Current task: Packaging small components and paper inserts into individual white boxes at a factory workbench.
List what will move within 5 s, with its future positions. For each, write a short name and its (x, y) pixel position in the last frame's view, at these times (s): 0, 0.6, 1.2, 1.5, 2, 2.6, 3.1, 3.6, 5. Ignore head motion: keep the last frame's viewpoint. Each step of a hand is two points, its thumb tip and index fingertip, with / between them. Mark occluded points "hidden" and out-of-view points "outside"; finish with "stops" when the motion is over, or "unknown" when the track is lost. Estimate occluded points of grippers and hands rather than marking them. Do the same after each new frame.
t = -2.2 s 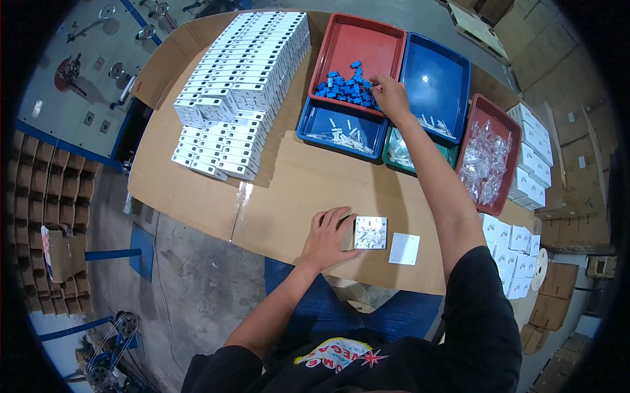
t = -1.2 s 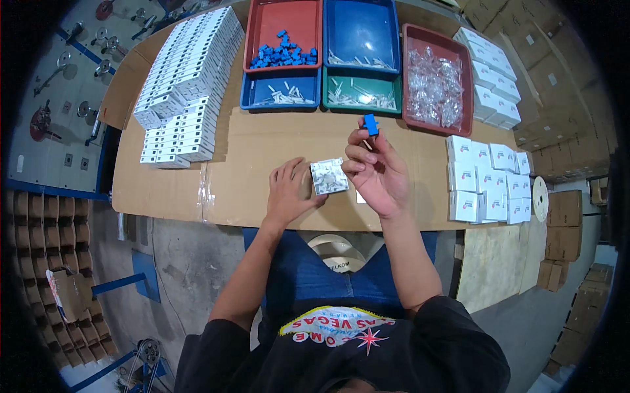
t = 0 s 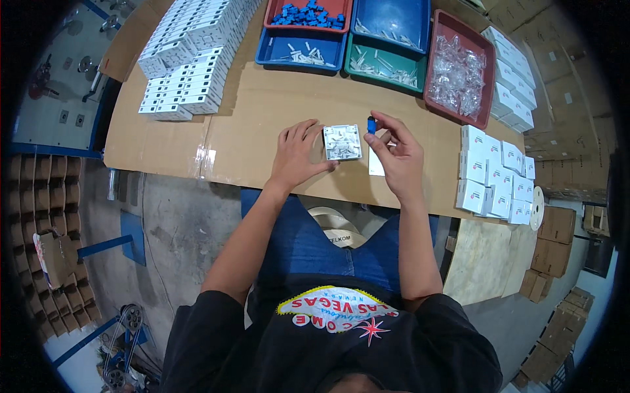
small blue plastic connector: (371, 125) (347, 127) (329, 131) (351, 119) (349, 123) (351, 124) (344, 124) (331, 129) (350, 120)
right hand: (368, 137)/(373, 112) (344, 138)/(349, 119) (331, 140)/(333, 124) (354, 121)/(344, 114) (362, 125)/(345, 115) (358, 124)/(348, 114) (343, 133)/(341, 116) (336, 137)/(334, 121) (359, 118)/(344, 112)

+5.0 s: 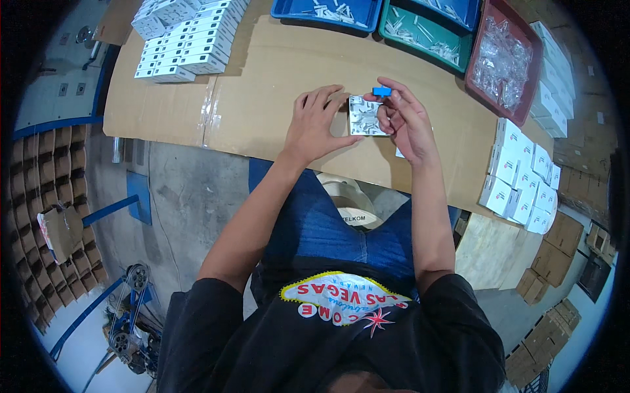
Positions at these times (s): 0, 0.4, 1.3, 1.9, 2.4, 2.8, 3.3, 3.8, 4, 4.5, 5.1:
small blue plastic connector: (382, 92) (377, 92) (367, 93) (356, 98) (355, 100) (355, 99) (354, 98) (367, 90) (369, 91) (371, 95) (365, 92)
right hand: (394, 92)/(376, 82) (384, 94)/(372, 84) (368, 103)/(370, 83) (359, 108)/(358, 91) (360, 107)/(357, 92) (361, 106)/(358, 93) (362, 107)/(360, 91) (367, 100)/(366, 81) (368, 99)/(366, 84) (371, 92)/(367, 82) (365, 107)/(362, 84)

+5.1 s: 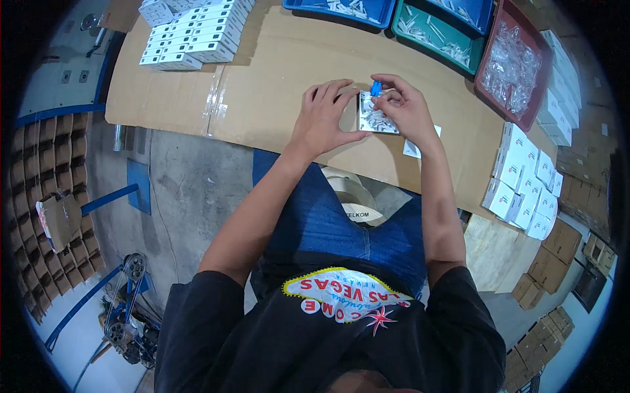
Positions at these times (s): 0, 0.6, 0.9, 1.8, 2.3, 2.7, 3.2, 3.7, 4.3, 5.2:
small blue plastic connector: (376, 88) (367, 95) (367, 96) (365, 97) (365, 97) (365, 97) (365, 96) (365, 97) (365, 97) (392, 117)
white square plastic box base: (376, 114) (376, 114) (376, 114) (376, 114) (376, 114) (376, 114) (376, 114) (376, 114) (376, 114) (395, 140)
white square lid with logo: (421, 140) (421, 140) (421, 140) (421, 140) (421, 140) (421, 140) (421, 140) (421, 140) (424, 141) (481, 175)
left hand: (366, 134)/(359, 91) (367, 134)/(358, 90) (366, 134)/(358, 92) (367, 134)/(360, 91) (367, 134)/(359, 90) (367, 134)/(359, 91) (366, 133)/(359, 91) (368, 134)/(359, 91) (363, 130)/(356, 88) (366, 127)/(408, 106)
right hand: (374, 103)/(372, 79) (370, 105)/(369, 87) (369, 105)/(369, 88) (370, 106)/(368, 89) (372, 106)/(371, 87) (370, 105)/(370, 90) (371, 105)/(371, 90) (413, 102)/(415, 89) (433, 134)/(436, 137) (495, 161)/(474, 131)

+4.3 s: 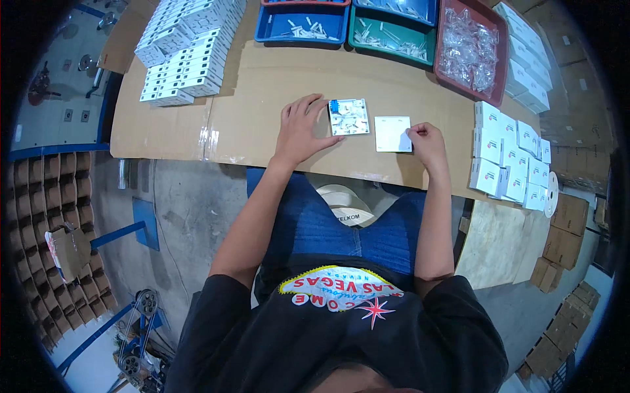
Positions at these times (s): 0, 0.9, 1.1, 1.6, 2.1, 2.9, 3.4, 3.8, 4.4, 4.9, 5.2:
small blue plastic connector: (335, 107) (348, 113) (350, 113) (353, 113) (354, 115) (354, 114) (355, 116) (359, 115) hidden hidden hidden
white square plastic box base: (348, 117) (358, 135) (358, 139) (362, 139) (363, 140) (363, 140) (362, 140) (366, 139) (363, 136) (364, 138) (369, 138)
white square lid with logo: (393, 134) (438, 137) (450, 148) (457, 153) (455, 173) (464, 148) (440, 156) (421, 153) (365, 155) (364, 157) (371, 156)
left hand: (338, 137)/(326, 101) (326, 124)/(363, 101) (321, 114)/(368, 101) (334, 120)/(375, 103) (337, 123)/(371, 103) (337, 124)/(366, 103) (338, 124)/(367, 106) (343, 121)/(368, 104) (346, 126)/(380, 119) (347, 126)/(380, 120) (353, 129)/(385, 122)
right hand: (407, 130)/(411, 133) (465, 136)/(438, 114) (481, 155)/(451, 114) (484, 170)/(461, 115) (491, 157)/(458, 121) (470, 143)/(469, 118) (470, 133)/(437, 111) (414, 148)/(415, 95) (363, 172)/(374, 114) (364, 177)/(375, 118) (372, 174)/(382, 116)

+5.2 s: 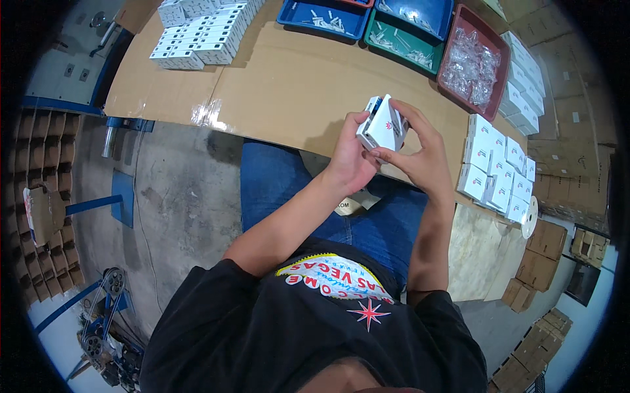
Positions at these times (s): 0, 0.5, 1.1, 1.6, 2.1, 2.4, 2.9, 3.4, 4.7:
white square plastic box base: (375, 123) (380, 127) (381, 128) (387, 128) (392, 146) (401, 147) (407, 158) (409, 167) (413, 170)
white square lid with logo: (386, 126) (386, 128) (385, 129) (388, 129) (393, 151) (400, 155) (409, 166) (411, 175) (413, 173)
left hand: (362, 111)/(390, 112) (365, 112)/(392, 113) (367, 113)/(390, 112) (376, 123)/(386, 118) (397, 148)/(393, 134) (402, 162)/(398, 139) (407, 176)/(411, 148) (407, 183)/(416, 154) (409, 184)/(418, 158)
right hand: (376, 155)/(392, 102) (374, 159)/(390, 106) (372, 160)/(387, 108) (418, 117)/(413, 114) (425, 120)/(417, 140) (437, 134)/(423, 140) (463, 164)/(430, 144) (462, 164)/(431, 154) (464, 162)/(433, 158)

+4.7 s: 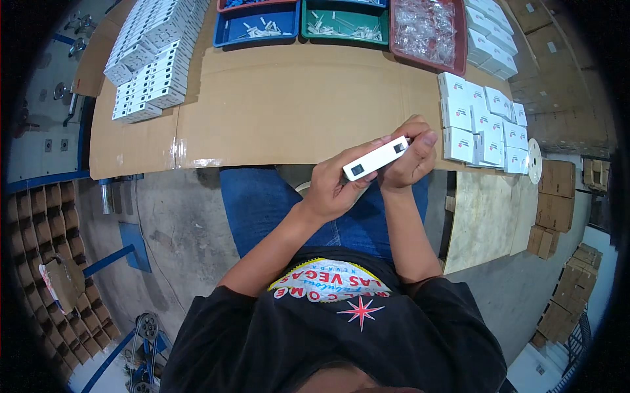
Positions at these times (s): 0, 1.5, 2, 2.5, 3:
white square plastic box base: (376, 158) (373, 137) (356, 126) (348, 107) (300, 83)
white square lid with logo: (377, 161) (373, 143) (356, 131) (350, 105) (300, 83)
left hand: (376, 174)/(378, 143) (368, 155)/(368, 141) (355, 142)/(354, 132) (338, 148)/(331, 115) (337, 186)/(336, 187)
right hand: (430, 134)/(397, 138) (413, 105)/(391, 121) (393, 102)/(385, 107) (356, 112)/(358, 105) (318, 79)/(313, 74)

